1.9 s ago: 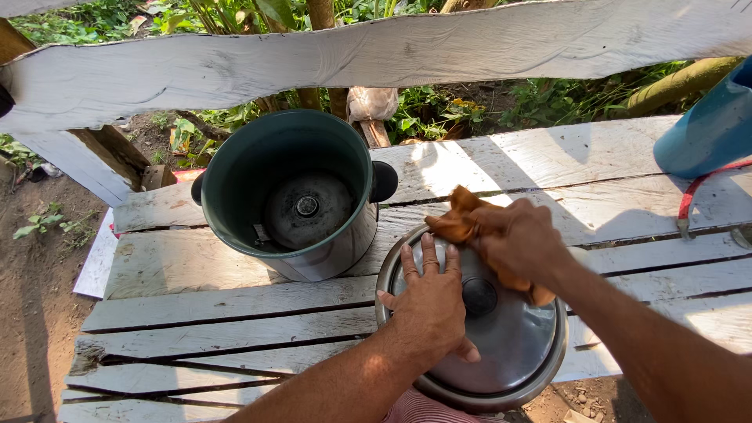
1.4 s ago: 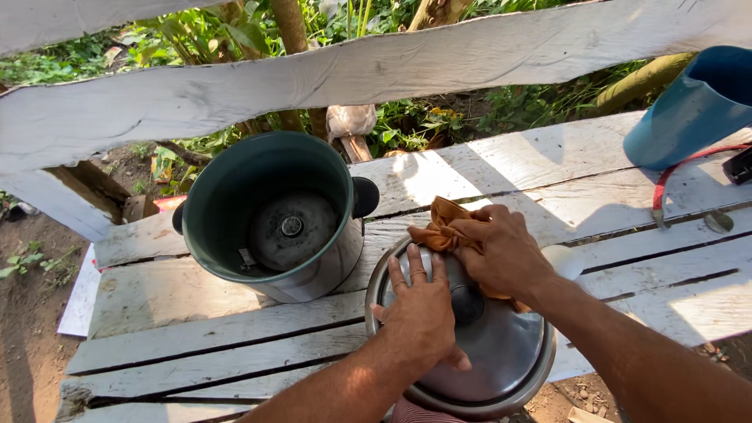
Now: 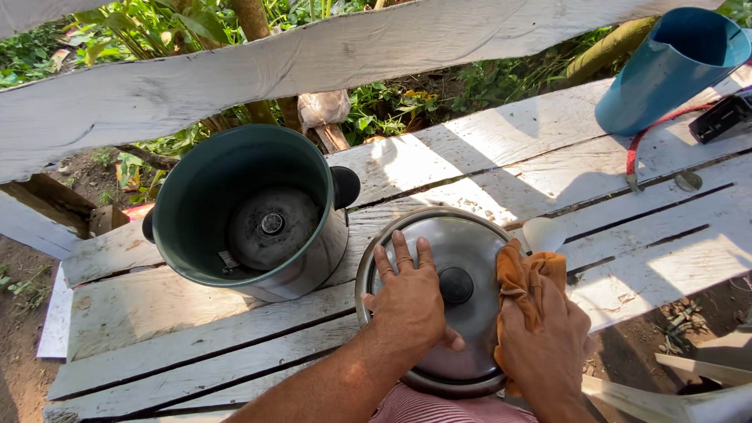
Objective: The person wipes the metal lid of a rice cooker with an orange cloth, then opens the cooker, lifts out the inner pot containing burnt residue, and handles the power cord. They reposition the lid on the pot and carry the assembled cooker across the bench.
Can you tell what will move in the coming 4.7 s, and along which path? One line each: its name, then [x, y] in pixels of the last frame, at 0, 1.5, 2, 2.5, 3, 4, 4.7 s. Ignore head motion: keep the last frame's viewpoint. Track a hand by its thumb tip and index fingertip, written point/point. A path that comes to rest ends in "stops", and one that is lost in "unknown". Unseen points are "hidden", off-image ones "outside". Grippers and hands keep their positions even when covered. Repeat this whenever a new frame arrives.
orange cloth: [529, 288] [489, 238] [515, 257] [538, 294] [463, 220] [498, 230] [534, 324]
left hand: [464, 353]/[421, 240] [477, 353]/[422, 244] [458, 350]/[440, 234] [492, 344]/[447, 239] [486, 347]/[446, 241] [484, 350]/[442, 237] [419, 317]/[374, 225]
right hand: [504, 294]/[546, 264] [473, 237]/[467, 224] [497, 243]/[497, 224] [523, 279]/[527, 270] [461, 235]/[454, 211] [468, 222]/[461, 211] [526, 294]/[519, 290]

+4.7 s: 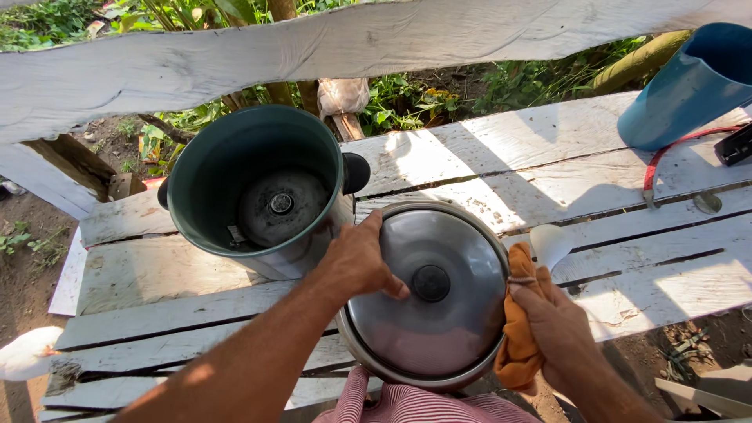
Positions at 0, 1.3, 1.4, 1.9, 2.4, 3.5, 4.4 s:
orange cloth: [521, 317] [523, 288] [511, 259] [441, 214] [402, 202] [484, 271] [483, 232]
left hand: [407, 299]/[372, 208] [449, 342]/[403, 228] [449, 339]/[405, 229] [446, 342]/[406, 229] [451, 341]/[382, 226] [444, 338]/[390, 226] [448, 346]/[394, 230]
right hand: [515, 288]/[509, 284] [500, 269]/[506, 250] [491, 250]/[495, 234] [440, 235]/[437, 211] [405, 239]/[400, 215] [452, 299]/[481, 273] [479, 243]/[482, 224]

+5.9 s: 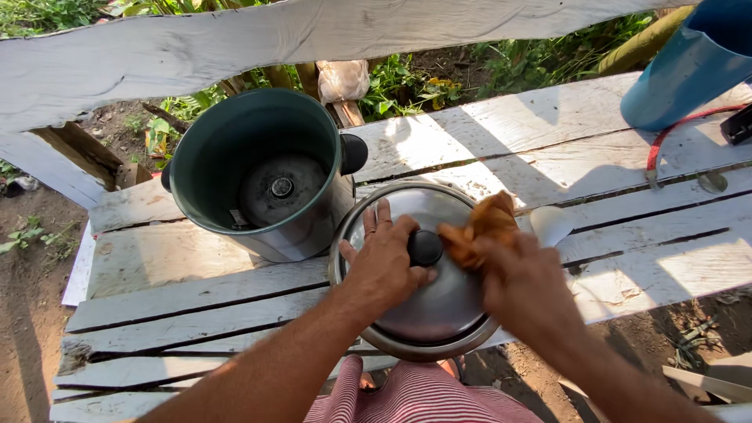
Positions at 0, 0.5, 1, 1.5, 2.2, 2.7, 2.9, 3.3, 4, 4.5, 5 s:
orange cloth: [484, 230] [447, 208] [470, 236] [469, 227] [452, 221] [455, 209] [467, 240] [460, 222] [460, 221] [523, 228] [447, 241]
left hand: [434, 282]/[417, 230] [435, 284]/[409, 232] [431, 284]/[383, 215] [433, 281]/[384, 217] [434, 282]/[381, 215] stops
right hand: [484, 265]/[474, 238] [422, 225]/[430, 206] [468, 257]/[481, 220] [463, 245]/[481, 207] [441, 266]/[441, 233] [464, 242]/[468, 209] [461, 290]/[455, 242] [456, 262]/[454, 223] [457, 262]/[458, 230] [515, 190]/[490, 200] [447, 281]/[450, 231]

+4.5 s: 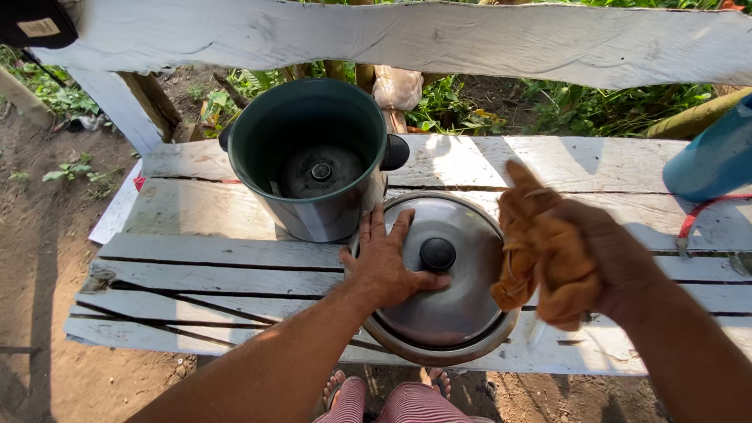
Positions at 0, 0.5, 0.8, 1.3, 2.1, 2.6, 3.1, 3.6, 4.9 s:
orange cloth: [546, 256] [467, 254] [488, 239] [476, 297] [504, 260] [474, 249] [477, 230] [504, 192] [420, 202]
left hand: [448, 291]/[407, 213] [447, 296]/[406, 214] [452, 291]/[406, 214] [449, 290]/[404, 213] [447, 290]/[405, 214] [446, 293]/[402, 213] [446, 294]/[405, 213] [446, 291]/[404, 212] [449, 291]/[384, 204]
right hand: [546, 217]/[519, 223] [459, 292]/[471, 245] [483, 237]/[502, 215] [457, 326]/[504, 284] [489, 262]/[530, 241] [464, 283]/[480, 246] [468, 261]/[497, 221] [488, 221]/[527, 179] [414, 221]/[414, 196]

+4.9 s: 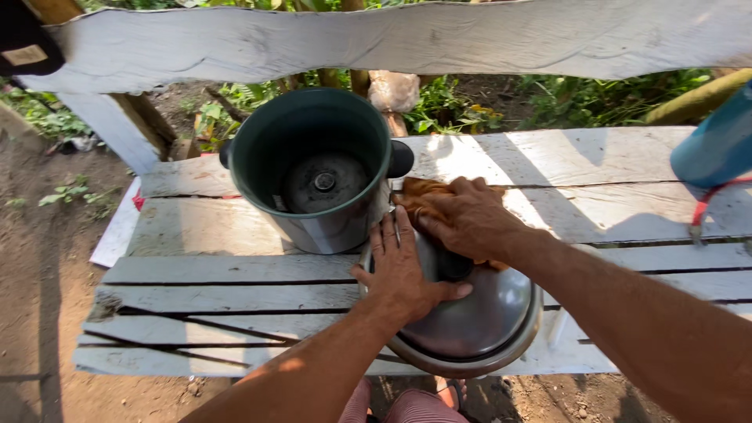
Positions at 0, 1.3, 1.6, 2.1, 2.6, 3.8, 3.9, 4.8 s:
orange cloth: [432, 206] [516, 208] [457, 191] [534, 308] [602, 286] [583, 289] stops
metal lid with black knob: [452, 282] [474, 270] [472, 268] [470, 272] [475, 267] [392, 227] [387, 229] [367, 230]
metal inner pot: [452, 291] [472, 278] [471, 280] stops
left hand: [468, 295]/[396, 209] [455, 308]/[360, 263] [464, 327]/[376, 263] [477, 340]/[411, 253] [501, 304]/[452, 224] [350, 218]/[372, 248] [344, 222]/[370, 250] [333, 226]/[368, 243]
right hand: [427, 225]/[425, 199] [505, 207]/[506, 176] [455, 200]/[450, 162] [486, 341]/[522, 297] [607, 267]/[596, 264] [458, 326]/[454, 229] [484, 334]/[435, 240] [468, 299]/[446, 264]

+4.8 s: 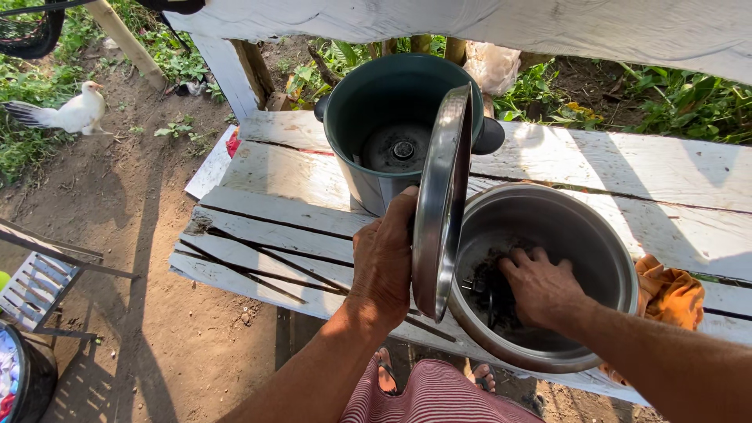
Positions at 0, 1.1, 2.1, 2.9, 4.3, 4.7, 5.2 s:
metal lid with black knob: [443, 202] [399, 191] [415, 178] [432, 180] [312, 253] [329, 257] [325, 263]
black power cord: [493, 294] [620, 271] [636, 255] [648, 228] [572, 231] [551, 229] [562, 235]
left hand: [411, 191]/[440, 216] [412, 184]/[439, 161] [425, 186]/[468, 161] [414, 203]/[473, 170] [314, 252]/[328, 246] [312, 277]/[322, 270] [286, 271]/[294, 270]
right hand: [523, 303]/[506, 263] [603, 256]/[578, 259] [608, 253]/[602, 268] [657, 248]/[675, 218] [566, 248]/[580, 227] [549, 244]/[562, 224] [561, 254]/[574, 235]

